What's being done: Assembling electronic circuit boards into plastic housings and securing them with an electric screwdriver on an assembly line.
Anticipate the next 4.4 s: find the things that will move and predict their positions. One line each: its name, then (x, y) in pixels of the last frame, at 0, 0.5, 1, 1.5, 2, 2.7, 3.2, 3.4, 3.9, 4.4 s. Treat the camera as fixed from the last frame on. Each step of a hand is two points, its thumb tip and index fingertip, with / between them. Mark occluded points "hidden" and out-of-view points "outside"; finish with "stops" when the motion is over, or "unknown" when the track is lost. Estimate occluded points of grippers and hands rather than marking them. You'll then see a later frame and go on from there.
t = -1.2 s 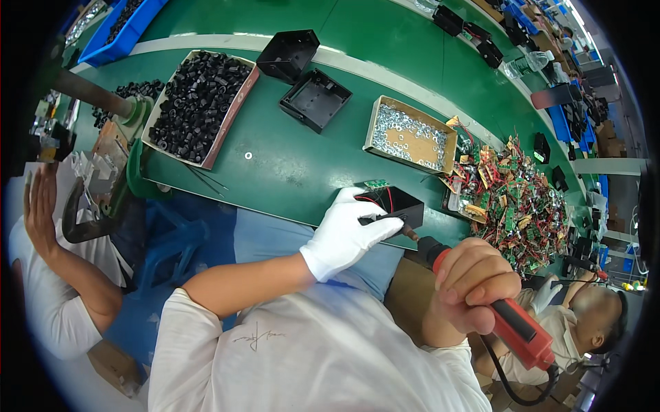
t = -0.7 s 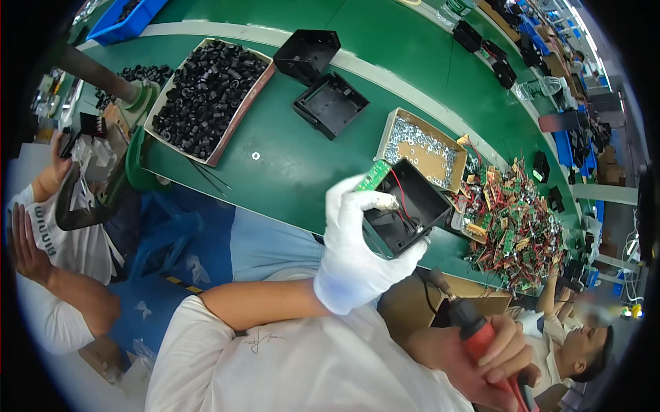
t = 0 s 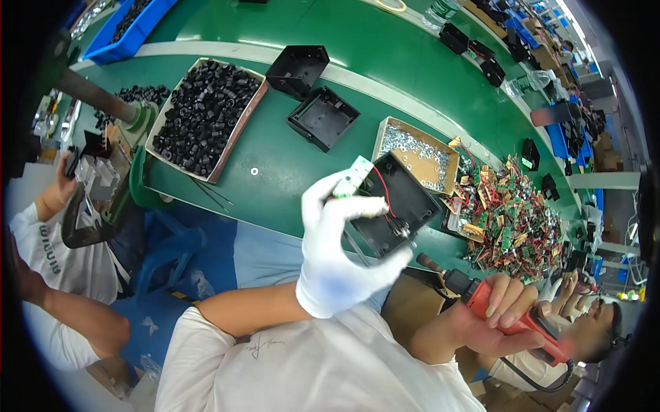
black plastic housing with wired circuit board: (392, 204) (394, 214) (393, 210) (392, 217) (401, 218) (411, 238) (393, 194) (399, 189) (311, 15) (291, 12)
red electric screwdriver: (497, 309) (498, 328) (508, 311) (511, 325) (523, 268) (534, 253) (552, 236) stops
empty black plastic housing: (550, 186) (550, 186) (550, 186) (550, 186) (550, 186) (550, 186) (550, 186) (550, 186) (550, 186) (548, 165)
left hand: (391, 238)/(378, 205) (390, 241)/(391, 228) (398, 233)/(396, 233) (389, 226)/(392, 223) (380, 201)/(404, 202) (405, 272)/(421, 209) (380, 185)/(407, 184) (396, 169)/(419, 177) (330, 26)/(321, 5) (514, 148)/(498, 139)
right hand: (540, 349)/(552, 308) (521, 380)/(547, 340) (476, 348)/(490, 316) (479, 371)/(520, 317) (531, 252)/(539, 224) (500, 247)/(510, 228) (436, 256)/(461, 250) (421, 246)/(436, 238) (400, 239)/(408, 235) (389, 247)/(395, 245)

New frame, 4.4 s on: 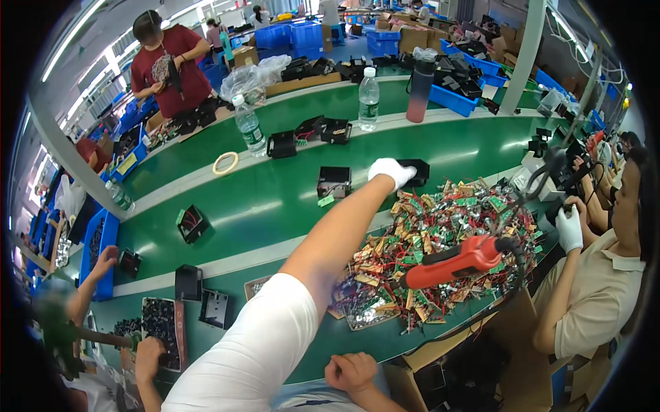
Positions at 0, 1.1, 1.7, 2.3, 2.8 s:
empty black plastic housing: (412, 172) (241, 385) (279, 392) (272, 370) (255, 363)
left hand: (408, 171)/(393, 176) (264, 378)/(250, 360) (283, 387)/(283, 351) (286, 379)/(277, 343) (279, 373)/(275, 335)
right hand: (334, 360)/(334, 358) (278, 372)/(274, 355) (310, 370)/(313, 355) (392, 368)/(393, 352) (352, 250)/(357, 240)

